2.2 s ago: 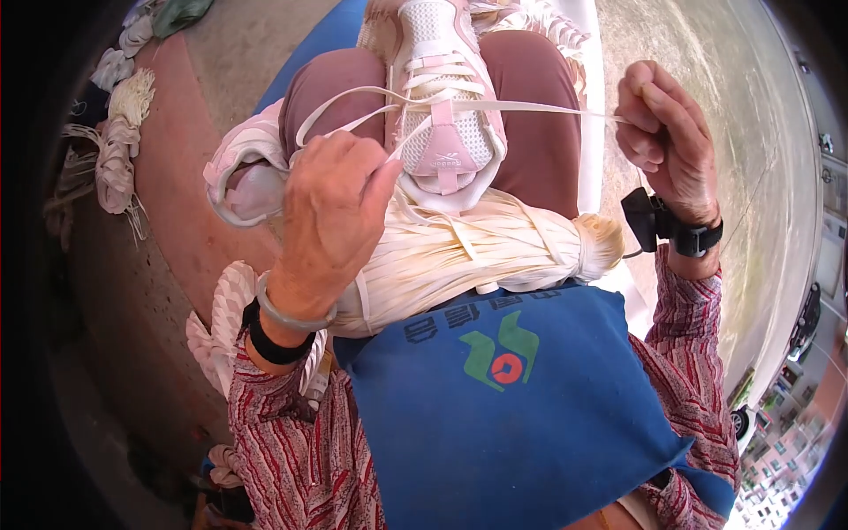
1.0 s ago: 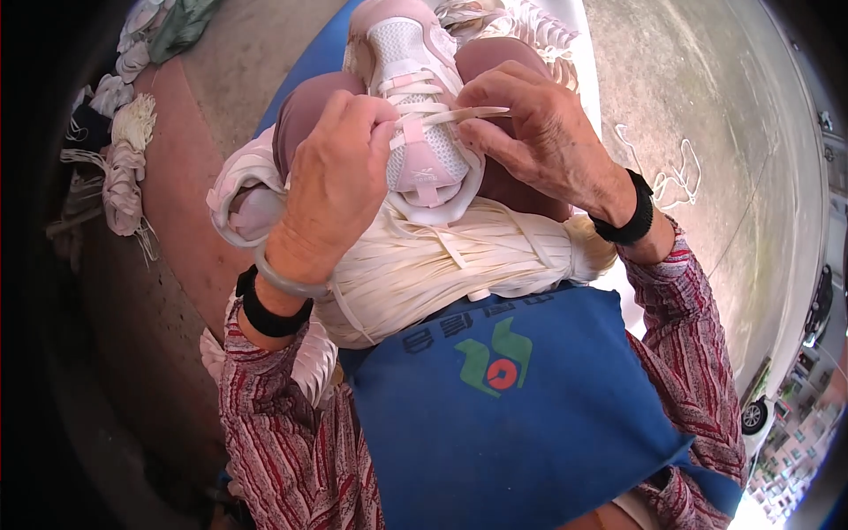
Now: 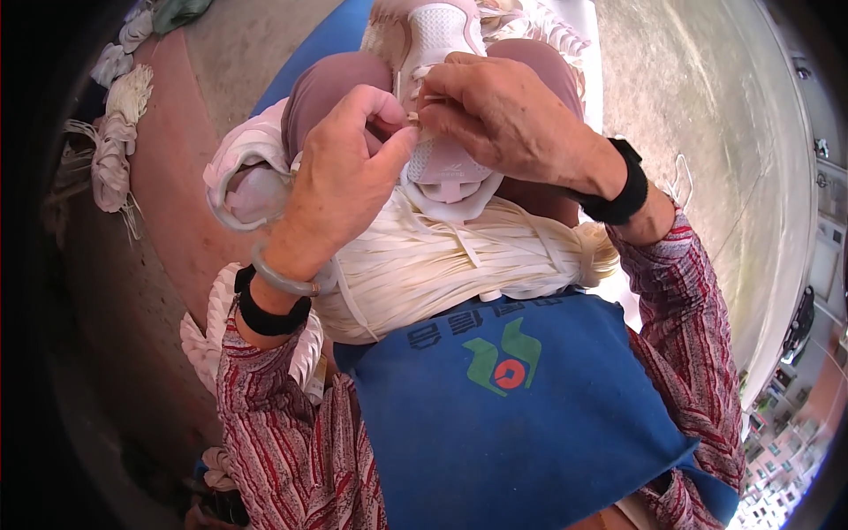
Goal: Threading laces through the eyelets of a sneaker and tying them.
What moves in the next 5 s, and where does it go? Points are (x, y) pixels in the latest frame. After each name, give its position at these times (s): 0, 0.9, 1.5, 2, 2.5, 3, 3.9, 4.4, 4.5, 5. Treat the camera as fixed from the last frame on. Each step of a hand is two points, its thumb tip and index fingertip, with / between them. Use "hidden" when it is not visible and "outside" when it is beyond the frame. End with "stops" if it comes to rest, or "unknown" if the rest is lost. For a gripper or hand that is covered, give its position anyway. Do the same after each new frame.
flat white shoelace: (416, 109) (449, 106) (445, 110) (446, 107) (448, 99) (451, 96) (449, 100) (457, 109) stops
left hand: (407, 134)/(397, 123) (405, 103)/(404, 116) (405, 137)/(389, 133) (401, 118)/(395, 108) (411, 132)/(416, 117) (421, 119)/(421, 107) (421, 121)/(417, 113) (423, 144)/(439, 135) (419, 148)/(438, 134) (409, 153)/(440, 127)
right hand: (426, 119)/(436, 109) (505, 123)/(501, 102) (505, 140)/(502, 129) (489, 143)/(493, 130) (479, 142)/(488, 130) (483, 135)/(484, 124) (495, 125)/(482, 101) (528, 132)/(509, 118) (532, 134)/(510, 121) (499, 135)/(503, 131)

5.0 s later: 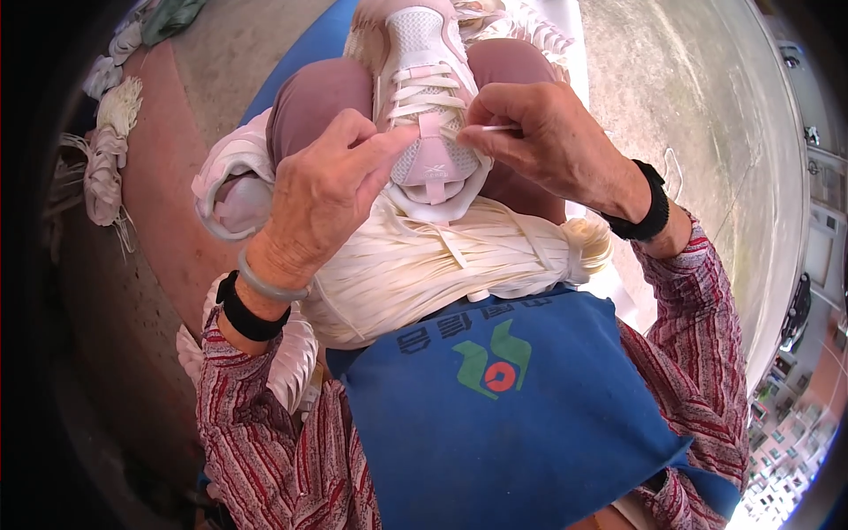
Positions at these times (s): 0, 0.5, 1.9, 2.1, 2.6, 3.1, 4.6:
left hand: (383, 157)/(412, 128) (388, 156)/(380, 138) (74, 281)/(79, 270) (144, 194)/(156, 163) (368, 182)/(363, 190) (359, 162)/(362, 160) (376, 131)/(372, 128)
right hand: (474, 133)/(479, 129) (517, 133)/(492, 114) (513, 107)/(513, 92) (530, 98)/(519, 96) (516, 143)/(500, 135) (489, 131)/(485, 121) (475, 152)/(492, 125)

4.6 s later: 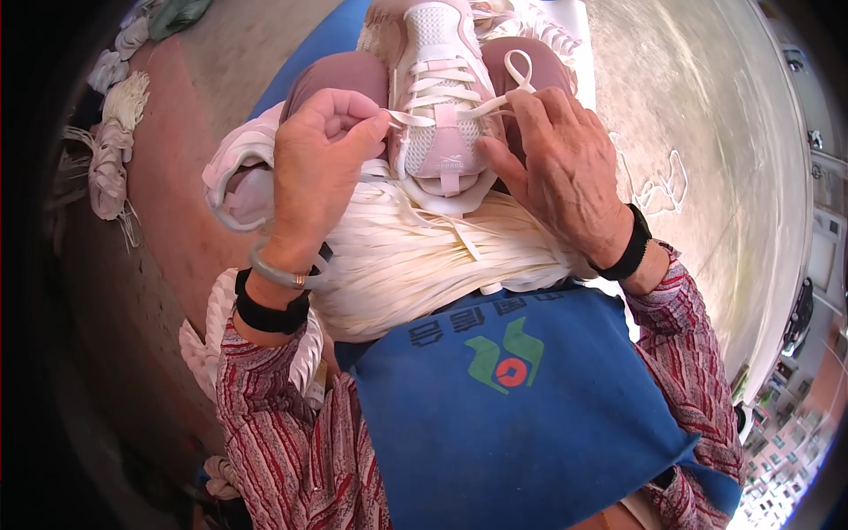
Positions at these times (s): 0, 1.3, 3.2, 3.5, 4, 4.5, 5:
flat white shoelace: (443, 103) (436, 96) (456, 122) (465, 123) (474, 123) (441, 125) (440, 125)
left hand: (384, 116)/(381, 113) (396, 163)/(381, 113) (542, 191)/(543, 211) (491, 128)/(527, 156) (476, 127)/(512, 160) (451, 216)/(454, 247) (413, 195)/(427, 228)
right hand: (490, 141)/(508, 112) (434, 201)/(434, 174) (505, 382)/(499, 368) (587, 403)/(573, 384) (566, 389)/(548, 382) (540, 106)/(528, 84) (493, 102)/(488, 83)

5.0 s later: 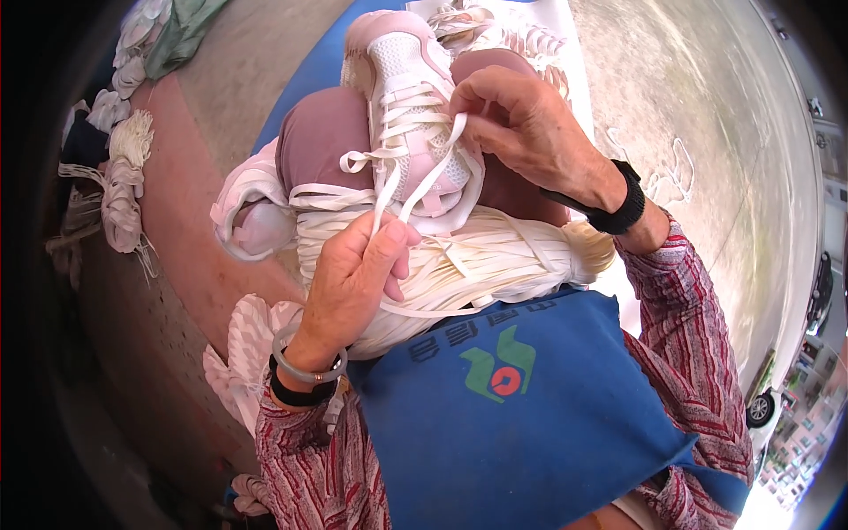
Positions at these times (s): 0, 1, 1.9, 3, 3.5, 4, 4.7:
flat white shoelace: (411, 154) (407, 150) (412, 142) (424, 149) (418, 133) (411, 130) (429, 132)
left hand: (392, 221)/(411, 249) (368, 234)/(392, 258) (360, 160)/(359, 156) (420, 84)/(412, 91) (393, 208)/(370, 194) (384, 205)/(378, 175) (442, 246)/(443, 262)
right hand: (458, 124)/(452, 107) (469, 97)/(460, 94) (459, 85)/(453, 94) (465, 73)/(460, 92) (498, 126)/(490, 124) (454, 221)/(433, 205) (429, 191)/(421, 210)

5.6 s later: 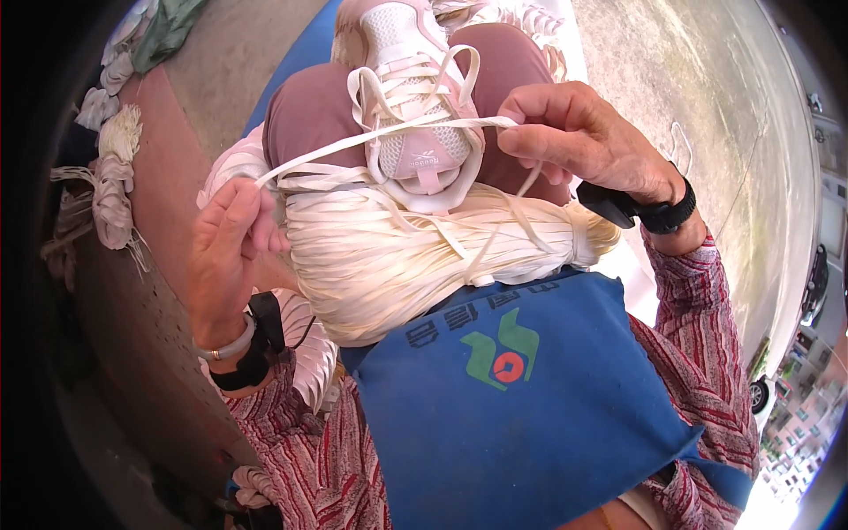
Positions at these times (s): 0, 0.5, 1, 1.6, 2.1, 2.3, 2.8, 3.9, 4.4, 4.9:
flat white shoelace: (411, 117) (416, 109) (408, 112) (402, 103) (418, 99) (416, 87) (414, 96) (409, 101) (416, 94) (414, 93)
left hand: (243, 184)/(266, 206) (242, 174)/(261, 186) (216, 179)/(233, 192) (247, 168)/(272, 171) (435, 143)/(444, 145) (422, 117)/(436, 122) (442, 144)/(442, 141) (440, 147)/(446, 145) (450, 147)/(430, 151) (446, 146)/(432, 150)
right hand: (503, 139)/(511, 158) (548, 88)/(528, 102) (557, 118)/(546, 101) (518, 180)/(519, 175) (495, 124)/(488, 112) (494, 124)/(487, 110) (491, 132)/(495, 127) (476, 138)/(488, 136) (490, 159)/(489, 136) (481, 147)/(481, 129)

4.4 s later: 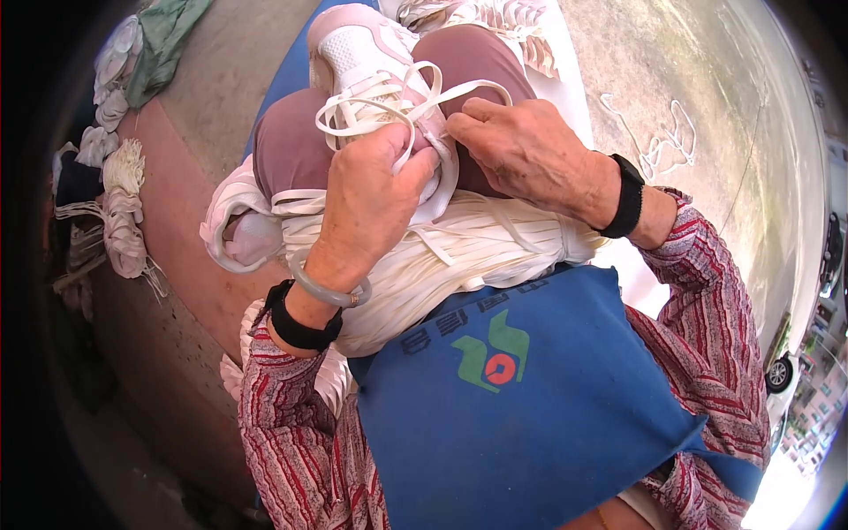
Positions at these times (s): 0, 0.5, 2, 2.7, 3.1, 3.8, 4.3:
pink and white sneaker: (384, 111) (382, 112) (356, 136) (396, 106) (398, 99) (397, 101) (404, 97)
flat white shoelace: (391, 106) (388, 105) (358, 126) (393, 114) (400, 108) (406, 103) (410, 94)
left hand: (429, 153)/(413, 158) (425, 152)/(414, 157) (320, 156)/(341, 152) (351, 154)/(351, 154) (362, 152)/(351, 152) (370, 148)/(349, 144) (363, 145)/(347, 145)
right hand: (473, 158)/(468, 136) (461, 149)/(458, 131) (412, 133)/(373, 117) (415, 164)/(410, 154) (412, 162)/(403, 150) (403, 162)/(407, 155) (404, 156)/(410, 151)

